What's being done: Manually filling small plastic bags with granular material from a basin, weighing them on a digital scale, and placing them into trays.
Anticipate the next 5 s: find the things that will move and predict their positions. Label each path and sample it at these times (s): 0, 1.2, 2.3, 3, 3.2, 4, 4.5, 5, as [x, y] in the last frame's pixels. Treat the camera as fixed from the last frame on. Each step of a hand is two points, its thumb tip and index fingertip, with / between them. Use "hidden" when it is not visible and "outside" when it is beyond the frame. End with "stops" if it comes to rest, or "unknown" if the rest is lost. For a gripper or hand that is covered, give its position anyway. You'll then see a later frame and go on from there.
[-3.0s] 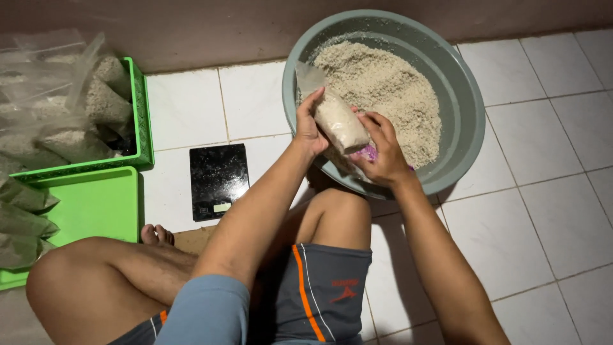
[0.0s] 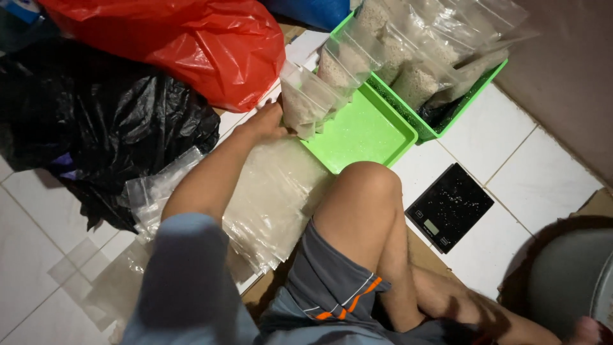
clear plastic zip bag: hidden hidden hidden hidden hidden hidden [337, 141] [527, 228]
left hand: [291, 135]/[287, 109] [289, 136]/[289, 117] [276, 139]/[267, 121] [249, 125]/[241, 113] [248, 130]/[240, 119] [254, 135]/[273, 129] [290, 111]/[310, 111] [530, 197]/[557, 184]

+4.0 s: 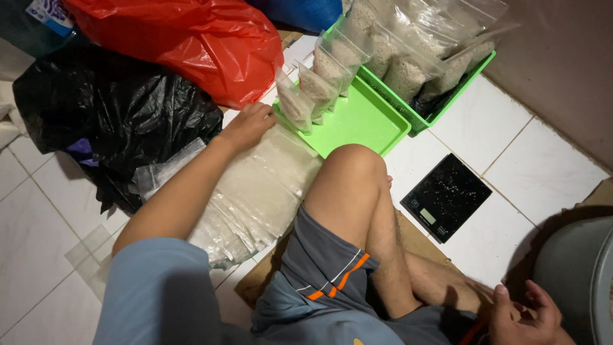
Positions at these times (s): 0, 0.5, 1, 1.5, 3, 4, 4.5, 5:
clear plastic zip bag: hidden [317, 112] [509, 195] [484, 186] outside outside outside outside
purple plastic scoop: hidden hidden outside outside outside [592, 315] outside outside
left hand: [254, 128]/[272, 122] [274, 84]/[291, 83] [503, 159]/[526, 143] [434, 224]/[466, 160] outside outside outside outside
right hand: [505, 286]/[531, 282] [489, 267]/[520, 258] [501, 219]/[503, 214] [498, 233]/[498, 224] outside [583, 329]/[573, 337] outside outside

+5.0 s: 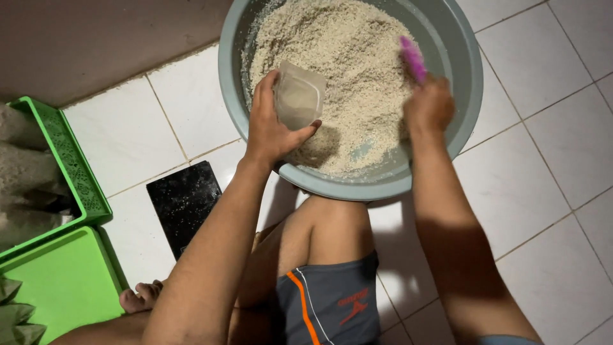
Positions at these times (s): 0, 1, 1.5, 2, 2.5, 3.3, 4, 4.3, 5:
clear plastic zip bag: [299, 98] [302, 96] [300, 98] [300, 95] [306, 99] [318, 106] stops
purple plastic scoop: [414, 59] [422, 86] [356, 37] [362, 95] [346, 139] [340, 105] [369, 122] [358, 146] [370, 100]
left hand: [320, 125]/[276, 71] [321, 127]/[279, 72] [321, 128]/[276, 71] [325, 133]/[273, 70] [325, 135]/[283, 74] [330, 147]/[301, 81] [332, 144]/[298, 79] [334, 143]/[298, 78] [338, 144]/[288, 68]
right hand: [413, 101]/[418, 94] [421, 109]/[444, 103] [379, 51]/[376, 54] [384, 113]/[386, 116] [359, 141]/[366, 148] [366, 127]/[367, 123] [390, 129]/[393, 128] [370, 147]/[373, 147] [402, 118]/[399, 110]

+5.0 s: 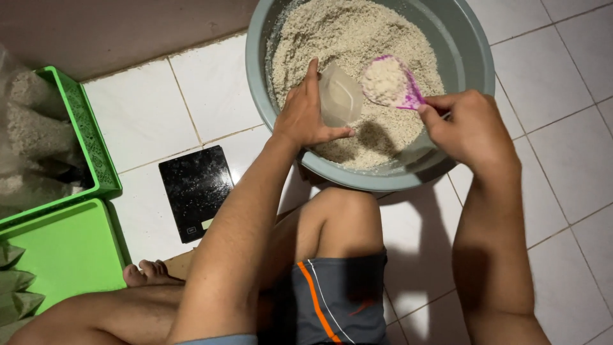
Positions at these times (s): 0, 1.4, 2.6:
purple plastic scoop: [397, 86] [376, 135] [393, 125]
left hand: [355, 136]/[313, 58] [354, 133]/[322, 70] [355, 133]/[321, 63]
right hand: [422, 109]/[419, 104] [392, 139]/[391, 143] [408, 137]/[418, 136]

